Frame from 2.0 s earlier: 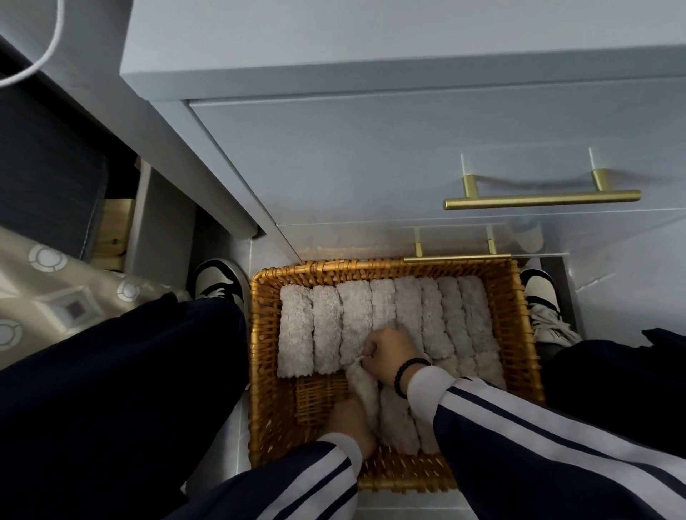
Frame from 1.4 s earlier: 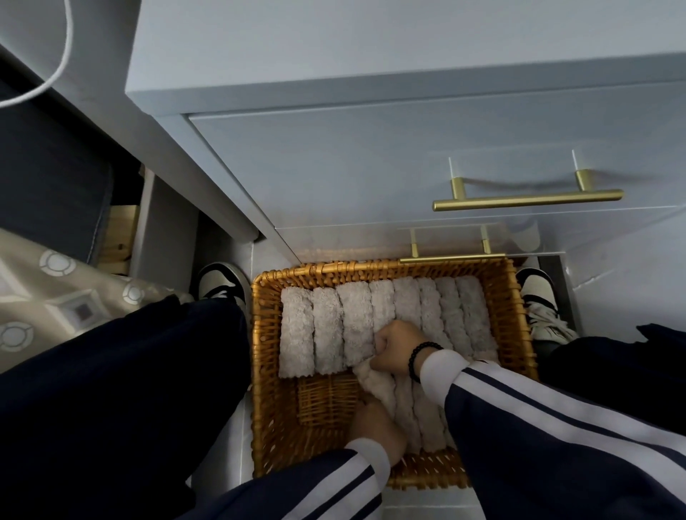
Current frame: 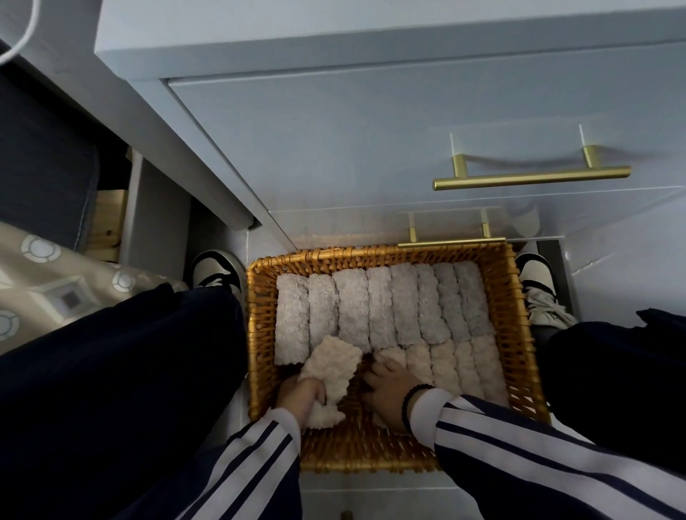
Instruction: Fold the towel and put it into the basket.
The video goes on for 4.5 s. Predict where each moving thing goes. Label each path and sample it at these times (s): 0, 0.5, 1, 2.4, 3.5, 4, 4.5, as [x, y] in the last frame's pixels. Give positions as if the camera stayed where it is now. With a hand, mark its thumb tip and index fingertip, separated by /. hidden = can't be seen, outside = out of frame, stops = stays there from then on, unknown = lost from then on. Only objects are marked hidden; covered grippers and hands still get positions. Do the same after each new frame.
beige fluffy towel: [328, 380] [356, 385] [364, 383] [364, 399] hidden hidden hidden
left hand: [315, 404]/[319, 392] [373, 391]/[336, 367] [375, 386]/[343, 368] [364, 342]/[356, 332] outside outside unknown
right hand: [374, 410]/[365, 388] [382, 407]/[375, 383] [383, 368]/[372, 367] [392, 319]/[403, 325] outside outside unknown

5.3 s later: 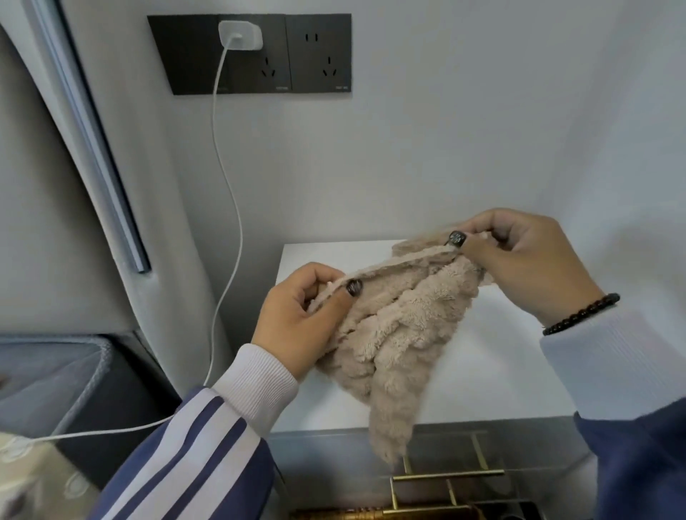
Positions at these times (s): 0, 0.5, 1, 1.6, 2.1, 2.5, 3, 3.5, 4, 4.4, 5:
beige fluffy towel: [394, 327] [439, 370] [416, 344] [428, 355] [421, 365] [403, 348] [402, 348] [408, 348] [408, 348] [407, 348] [398, 347]
left hand: [353, 287]/[353, 289] [338, 389]/[331, 355] [327, 259]/[339, 270] [325, 346]/[326, 332] [294, 323]/[302, 332] [315, 283]/[317, 293] [308, 289]/[303, 290] [401, 368]/[376, 311] [355, 373]/[350, 347] [421, 417]/[400, 357] [437, 430]/[448, 388]
right hand: [452, 238]/[449, 240] [609, 340]/[556, 312] [532, 243]/[528, 258] [663, 389]/[574, 354] [550, 336]/[547, 349] [492, 302]/[502, 327] [492, 294]/[493, 296] [406, 354]/[405, 313] [466, 362]/[473, 315] [500, 430]/[472, 339] [472, 434]/[478, 438]

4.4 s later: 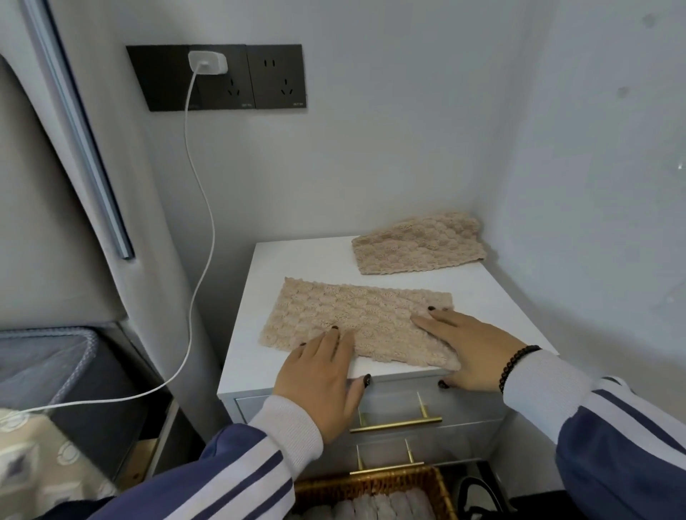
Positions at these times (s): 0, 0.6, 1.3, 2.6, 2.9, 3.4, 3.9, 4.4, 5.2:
beige fluffy towel: [359, 322] [346, 315] [332, 328] [312, 325] [315, 330] [315, 330] [316, 328] [325, 347] [319, 337]
left hand: [365, 370]/[351, 326] [374, 375]/[384, 344] [282, 328]/[298, 342] [275, 287]/[277, 267] [299, 318]/[295, 291] [285, 326]/[282, 295] [302, 387]/[303, 336] [289, 387]/[303, 362] [293, 320]/[281, 315]
right hand: [433, 381]/[411, 310] [395, 369]/[406, 378] [359, 311]/[359, 303] [336, 291]/[319, 265] [325, 322]/[313, 312] [333, 323]/[348, 293] [339, 392]/[327, 325] [374, 392]/[353, 368] [339, 312]/[367, 328]

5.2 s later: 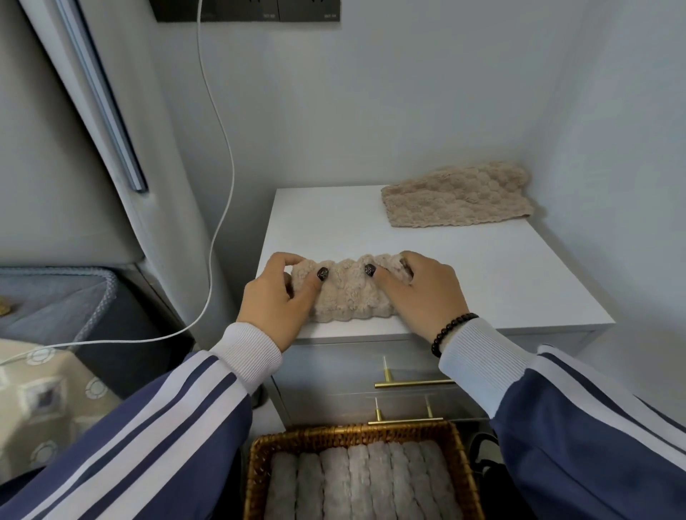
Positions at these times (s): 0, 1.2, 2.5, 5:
beige fluffy towel: [347, 289] [330, 358] outside outside
left hand: [321, 270]/[307, 263] [316, 379]/[331, 381] outside [323, 475]/[322, 493]
right hand: [372, 264]/[404, 282] [359, 400]/[355, 352] outside [361, 510]/[366, 511]

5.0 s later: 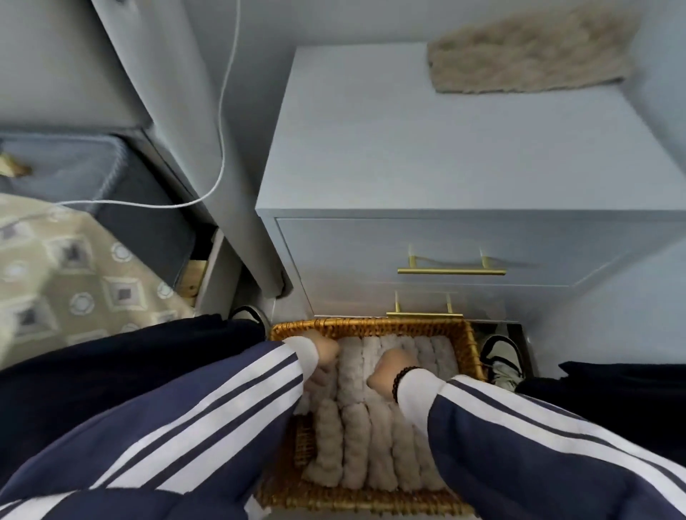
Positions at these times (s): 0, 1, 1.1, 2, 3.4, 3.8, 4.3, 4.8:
beige fluffy towel: [531, 54] [531, 54] [531, 54] [526, 49] [562, 126] [637, 68] [514, 178] outside
left hand: [340, 350]/[338, 365] [400, 153]/[420, 146] [414, 136]/[435, 127] [409, 86]/[399, 58] [495, 182]/[465, 102] [458, 134]/[472, 122] [443, 119]/[419, 123] outside
right hand: [374, 381]/[379, 382] [481, 123]/[476, 116] [488, 111]/[484, 100] [462, 81]/[461, 93] outside outside [627, 82]/[604, 128] outside

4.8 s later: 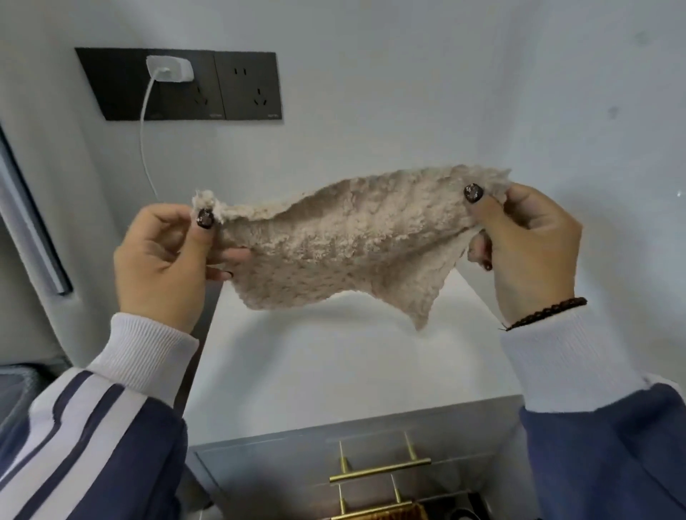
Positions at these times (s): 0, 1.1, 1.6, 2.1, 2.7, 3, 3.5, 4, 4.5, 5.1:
beige fluffy towel: [354, 241] [338, 371] [340, 366] [341, 368] [341, 368] [339, 367] [346, 363] [341, 355] [336, 352] [346, 370]
left hand: [208, 211]/[203, 217] [246, 321]/[242, 334] [258, 318]/[247, 322] [327, 348]/[314, 316] [312, 361]/[275, 321] [345, 424]/[322, 353] [297, 352]/[283, 315] [264, 333]/[255, 296] [377, 390]/[345, 333] [381, 457]/[391, 390]
right hand: [468, 191]/[476, 203] [426, 328]/[446, 342] [428, 326]/[439, 342] [352, 355]/[337, 322] [388, 346]/[398, 312] [393, 341]/[398, 320] [410, 321]/[411, 323] [407, 312]/[417, 321] [398, 315]/[407, 305] [409, 376]/[399, 330]

